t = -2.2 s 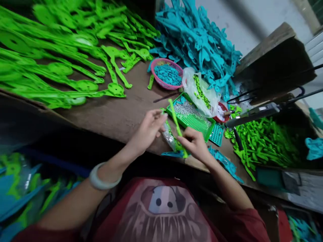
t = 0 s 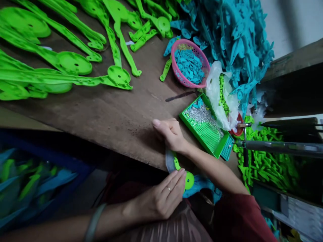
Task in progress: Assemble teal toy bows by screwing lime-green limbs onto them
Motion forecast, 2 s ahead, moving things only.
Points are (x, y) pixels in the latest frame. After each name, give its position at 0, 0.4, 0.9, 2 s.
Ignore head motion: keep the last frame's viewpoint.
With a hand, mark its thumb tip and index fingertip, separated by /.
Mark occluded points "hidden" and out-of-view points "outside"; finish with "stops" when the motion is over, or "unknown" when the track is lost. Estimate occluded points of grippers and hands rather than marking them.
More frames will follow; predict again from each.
lime-green bow limb with clear blade: (179, 169) (170, 145) (180, 165) (175, 160)
grey electric screwdriver: (280, 147) (280, 147) (279, 139) (253, 121)
left hand: (182, 198)/(187, 183) (184, 196)/(186, 183) (214, 146)/(211, 137) (180, 193)/(184, 181)
right hand: (159, 125)/(172, 141) (200, 165)/(196, 171) (259, 144)/(260, 137) (233, 117)/(238, 112)

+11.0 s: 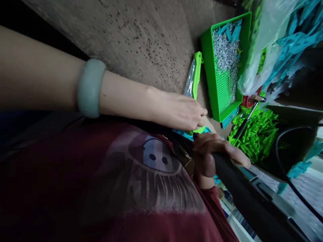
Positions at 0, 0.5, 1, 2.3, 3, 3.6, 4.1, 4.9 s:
lime-green bow limb with clear blade: (195, 81) (192, 81) (193, 82) (185, 99) (184, 103) (185, 100) (183, 96) (184, 105)
grey electric screwdriver: hidden hidden hidden outside (316, 72) outside outside (312, 88)
left hand: (189, 124)/(184, 129) (186, 123)/(183, 129) (188, 124)/(185, 130) (185, 132)/(197, 132) (187, 130)/(199, 130) (187, 133)/(197, 133) (185, 132)/(192, 134) (188, 128)/(196, 130)

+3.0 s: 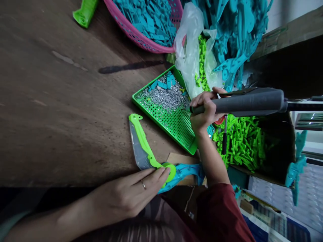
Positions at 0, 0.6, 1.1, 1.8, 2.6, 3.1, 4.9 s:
lime-green bow limb with clear blade: (148, 152) (149, 147) (146, 143) (147, 155) (158, 166) (158, 166) (143, 154)
grey electric screwdriver: (242, 104) hidden (237, 163) (238, 128) (294, 138) (248, 119) (218, 105)
left hand: (151, 191)/(168, 180) (153, 192)/(166, 184) (150, 193)/(162, 187) (147, 192)/(164, 182) (189, 117)/(190, 116) (184, 110)/(186, 113) (148, 187)/(161, 172)
right hand: (208, 98)/(215, 92) (182, 200)/(207, 169) unknown

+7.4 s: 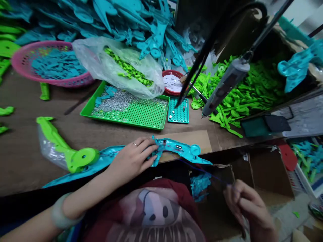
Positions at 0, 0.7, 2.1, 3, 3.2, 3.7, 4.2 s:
teal toy bow body: (154, 147) (143, 158) (176, 144) (178, 156) stops
lime-green bow limb piece: hidden hidden hidden (214, 96) (187, 95) (201, 102) hidden
left hand: (156, 155)/(159, 148) (198, 143)/(214, 140) (234, 96)/(231, 91) (215, 59)/(212, 60) (209, 106)/(203, 103) (193, 121)/(200, 115) (215, 122)/(220, 120)
right hand: (240, 197)/(237, 203) (230, 123)/(208, 122) (210, 145)/(205, 142) (219, 132)/(214, 134) (202, 137)/(199, 141) (182, 221)/(184, 215) (189, 195)/(187, 193)

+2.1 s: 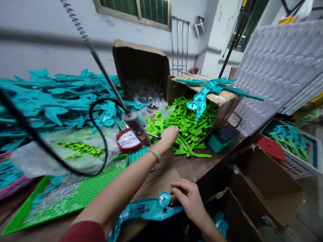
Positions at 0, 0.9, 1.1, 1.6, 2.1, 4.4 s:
teal toy bow body: (132, 210) outside outside outside outside (101, 232)
lime-green bow limb piece: hidden (135, 154) (107, 167) (131, 161) hidden outside
left hand: (183, 127)/(180, 125) (127, 129)/(124, 131) (129, 167)/(133, 161) (130, 181)/(134, 172) (176, 157)/(181, 152) outside/(116, 225)
right hand: (172, 188)/(168, 187) (151, 183)/(152, 184) (131, 200)/(134, 203) outside outside (101, 233)/(120, 225)

